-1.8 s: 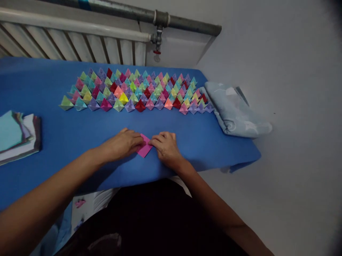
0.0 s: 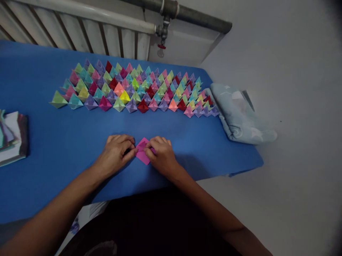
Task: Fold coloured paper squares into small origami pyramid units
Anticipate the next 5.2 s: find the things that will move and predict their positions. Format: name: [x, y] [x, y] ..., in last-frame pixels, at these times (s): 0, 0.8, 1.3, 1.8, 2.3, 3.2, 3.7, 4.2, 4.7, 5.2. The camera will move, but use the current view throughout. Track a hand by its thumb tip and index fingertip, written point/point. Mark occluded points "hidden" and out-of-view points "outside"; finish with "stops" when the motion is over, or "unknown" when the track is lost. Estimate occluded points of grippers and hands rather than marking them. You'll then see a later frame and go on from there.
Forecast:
pink folded origami paper: [144, 151] [143, 152] [143, 153] [147, 151] [144, 144] [151, 146] [147, 154] [146, 144] [143, 156] [144, 150]
left hand: [136, 148]/[134, 151] [135, 147]/[140, 148] [132, 157]/[143, 153] [142, 145]/[142, 146] [142, 147]/[135, 146] [147, 155]/[141, 158] [146, 153]/[139, 156] [139, 143]/[138, 145] [136, 160]/[140, 156] [137, 153]/[136, 154]
right hand: [146, 147]/[147, 151] [146, 147]/[140, 146] [144, 147]/[142, 140] [159, 144]/[155, 136] [168, 144]/[165, 139] [150, 147]/[150, 150] [147, 154]/[143, 152] [148, 145]/[144, 146] [150, 161]/[145, 155] [152, 152]/[152, 155]

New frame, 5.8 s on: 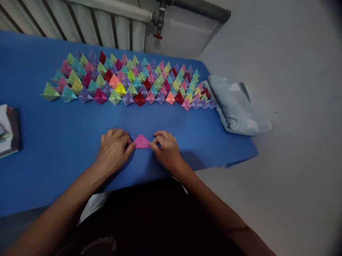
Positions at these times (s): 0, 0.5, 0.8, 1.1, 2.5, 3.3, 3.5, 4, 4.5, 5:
pink folded origami paper: [141, 142] [141, 142] [141, 142] [141, 142] [142, 142] [144, 143] [143, 142] [139, 143] [143, 142] [147, 147]
left hand: [134, 142]/[130, 146] [134, 142]/[129, 146] [135, 143]/[128, 146] [135, 142]/[128, 145] [140, 142]/[138, 138] [140, 144]/[141, 136] [140, 144]/[141, 136] [130, 142]/[136, 135] [133, 149]/[138, 140] [143, 149]/[140, 142]
right hand: [151, 142]/[152, 147] [151, 142]/[152, 147] [151, 142]/[152, 147] [151, 142]/[152, 146] [149, 144]/[140, 142] [153, 147]/[145, 140] [148, 155]/[143, 144] [146, 158]/[143, 146] [167, 153]/[165, 145] [170, 155]/[167, 147]

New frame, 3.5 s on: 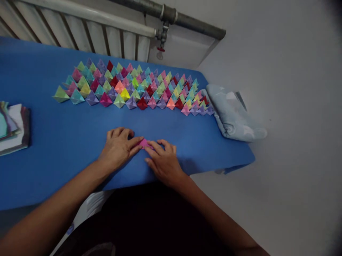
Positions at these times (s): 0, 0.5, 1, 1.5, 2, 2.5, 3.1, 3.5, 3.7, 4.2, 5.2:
pink folded origami paper: [144, 144] [140, 144] [144, 144] [148, 148] [161, 157] [161, 169] [161, 171] [161, 176] [161, 179] [162, 172] [161, 176]
left hand: [141, 145]/[143, 138] [132, 143]/[138, 137] [134, 149]/[139, 141] [144, 149]/[142, 143] [161, 162]/[151, 159] [160, 173]/[150, 171] [160, 175]/[151, 173] [160, 176]/[152, 167] [165, 177]/[155, 173] [164, 173]/[154, 169] [160, 172]/[154, 171]
right hand: [148, 156]/[144, 145] [147, 159]/[144, 147] [167, 155]/[165, 147] [169, 157]/[166, 149] [168, 165]/[165, 158] [169, 166]/[166, 164] [170, 169]/[166, 163] [172, 166]/[169, 160] [171, 167]/[170, 157] [165, 172]/[165, 179] [170, 172]/[164, 172]

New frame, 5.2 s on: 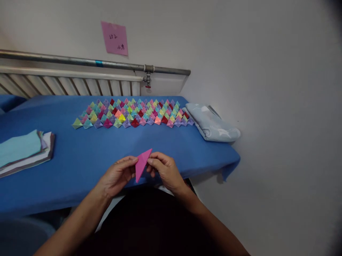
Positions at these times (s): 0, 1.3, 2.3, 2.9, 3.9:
pink folded origami paper: [142, 164] [144, 170] [146, 161] [146, 160] [146, 154]
left hand: [140, 158]/[138, 162] [144, 165]/[138, 169] [144, 163]/[141, 162] [143, 165]/[143, 166] [142, 156]/[142, 160]
right hand: [147, 159]/[145, 161] [151, 166]/[148, 161] [150, 163]/[151, 151] [148, 164]/[145, 154] [145, 158]/[145, 148]

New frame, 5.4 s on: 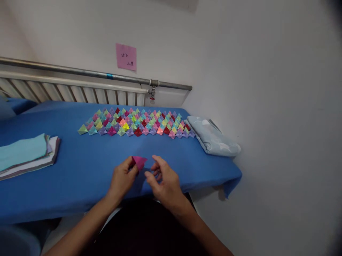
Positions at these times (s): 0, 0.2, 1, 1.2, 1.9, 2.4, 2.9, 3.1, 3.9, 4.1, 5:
pink folded origami paper: [139, 163] [136, 165] [139, 161] [140, 160] [142, 159] [144, 165] [144, 165] [146, 167] [138, 174] [137, 174] [135, 169]
left hand: [140, 164]/[142, 164] [142, 165]/[141, 161] [140, 165]/[142, 165] [140, 163]/[140, 166] [138, 160]/[140, 155] [138, 163]/[143, 158] [136, 165]/[142, 163] [138, 168]/[142, 164] [138, 158]/[136, 166] [138, 159]/[135, 167] [134, 156]/[128, 168]
right hand: [148, 172]/[149, 156] [150, 169]/[149, 162] [152, 164]/[153, 159] [144, 163]/[143, 159] [144, 158]/[142, 157] [149, 163]/[142, 158] [151, 163]/[144, 161] [152, 164]/[143, 162] [147, 168]/[136, 168] [145, 168]/[138, 167] [135, 174]/[141, 180]

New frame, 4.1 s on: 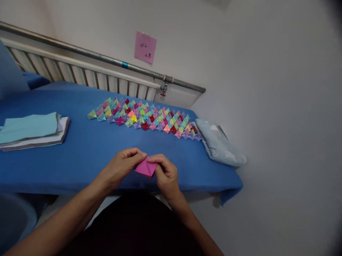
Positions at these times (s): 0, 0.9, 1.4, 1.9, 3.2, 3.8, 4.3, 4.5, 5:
pink folded origami paper: [146, 167] [143, 161] [140, 160] [140, 164] [143, 142] [142, 147] stops
left hand: [149, 153]/[144, 160] [144, 149]/[137, 160] [141, 148]/[135, 157] [143, 152]/[137, 160] [145, 135]/[141, 139] [142, 142]/[141, 145] [141, 144]/[144, 144] [140, 148]/[143, 148] [140, 148]/[142, 148]
right hand: [153, 162]/[147, 160] [143, 167]/[147, 173] [141, 165]/[145, 172] [138, 165]/[141, 171] [142, 145]/[143, 151] [142, 152]/[138, 151] [142, 156]/[138, 152] [143, 155]/[138, 151] [142, 151]/[141, 149]

